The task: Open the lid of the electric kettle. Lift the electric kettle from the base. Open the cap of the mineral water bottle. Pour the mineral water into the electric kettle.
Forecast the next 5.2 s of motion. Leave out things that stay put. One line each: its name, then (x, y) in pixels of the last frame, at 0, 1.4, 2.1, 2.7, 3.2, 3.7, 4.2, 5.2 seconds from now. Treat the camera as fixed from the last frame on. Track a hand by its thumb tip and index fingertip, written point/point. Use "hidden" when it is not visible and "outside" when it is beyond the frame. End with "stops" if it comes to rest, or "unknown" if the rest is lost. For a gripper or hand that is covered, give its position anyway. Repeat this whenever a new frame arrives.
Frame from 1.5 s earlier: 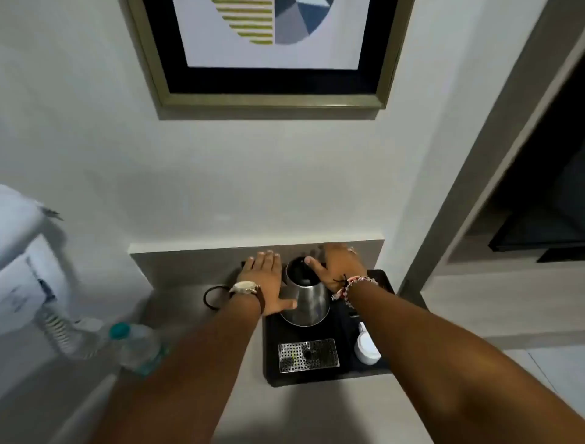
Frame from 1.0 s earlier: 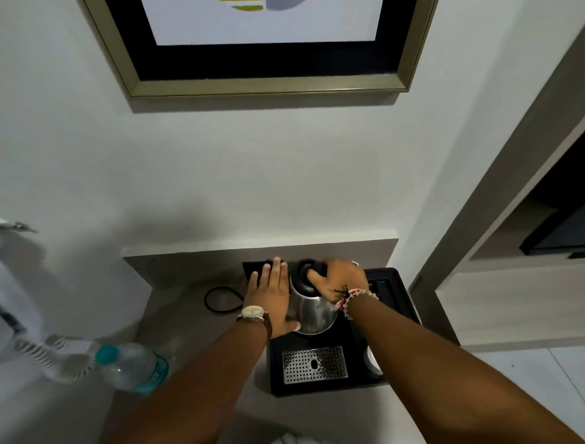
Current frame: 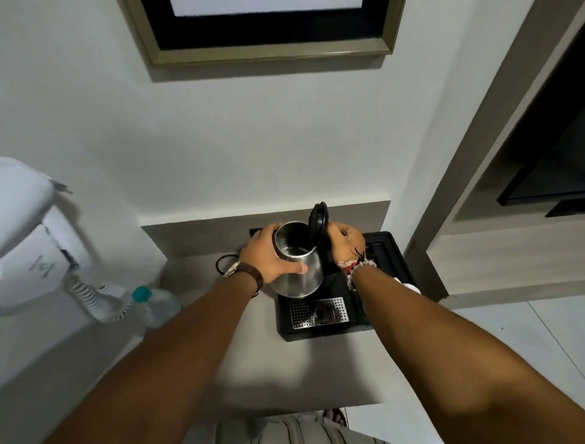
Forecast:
stainless steel electric kettle: (298, 260) (258, 368) (254, 373) stops
clear plastic water bottle: (160, 311) (160, 311) (167, 325) (168, 320) (174, 312) (187, 370) (211, 375) (202, 384)
left hand: (309, 270)/(284, 228) (255, 421)/(227, 338) (132, 302)/(142, 278) (160, 326)/(133, 306) (190, 323)/(155, 314) (193, 395)/(179, 350) (195, 420)/(194, 370) (178, 429)/(186, 371)
right hand: (325, 220)/(320, 238) (251, 390)/(289, 339) (229, 386)/(285, 335) (231, 388)/(285, 334) stops

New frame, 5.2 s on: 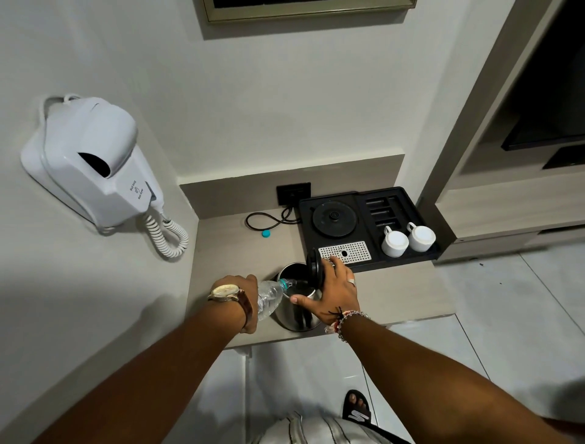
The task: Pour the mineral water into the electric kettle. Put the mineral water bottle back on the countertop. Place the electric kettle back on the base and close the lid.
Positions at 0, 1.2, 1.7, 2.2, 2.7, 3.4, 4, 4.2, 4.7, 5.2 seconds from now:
clear plastic water bottle: (258, 301) (261, 299) (252, 309) (241, 280) (234, 282) stops
left hand: (248, 327)/(245, 288) (254, 323)/(250, 285) (267, 319)/(256, 282) (259, 293)/(234, 264) (255, 291)/(228, 268) (279, 324)/(269, 304) (269, 184)/(271, 177) (269, 192)/(268, 189) (271, 234)/(265, 223) (273, 234)/(268, 222)
right hand: (291, 294)/(323, 259) (291, 294)/(323, 260) (291, 295)/(323, 260) (292, 293)/(323, 259) (292, 291)/(320, 262) (293, 292)/(319, 263) (326, 231)/(332, 205) (308, 218)/(315, 194) (307, 232)/(317, 214) (306, 231)/(316, 214)

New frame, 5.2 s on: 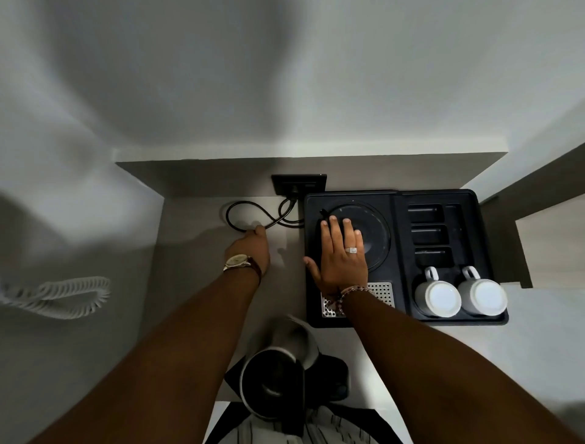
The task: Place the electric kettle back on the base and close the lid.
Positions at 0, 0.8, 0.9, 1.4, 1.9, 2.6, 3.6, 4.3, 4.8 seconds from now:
stainless steel electric kettle: (279, 370) (279, 370) (279, 370) (279, 370) (279, 370) (279, 370) (284, 371) (288, 381) (348, 297)
teal bottle cap: hidden hidden hidden (118, 383) (129, 386) (136, 378) stops
left hand: (260, 248)/(255, 223) (240, 326)/(244, 297) (232, 350)/(233, 318) (117, 396)/(112, 366) (129, 402)/(131, 374) (141, 397)/(142, 353) (270, 431)/(267, 348) outside/(278, 370) (345, 369)/(350, 255)
right hand: (307, 256)/(328, 225) (317, 387)/(337, 323) (303, 428)/(333, 351) (258, 419)/(315, 365) (257, 429)/(311, 362) (257, 426)/(313, 360) (286, 432)/(322, 359) outside/(316, 385) (350, 355)/(406, 274)

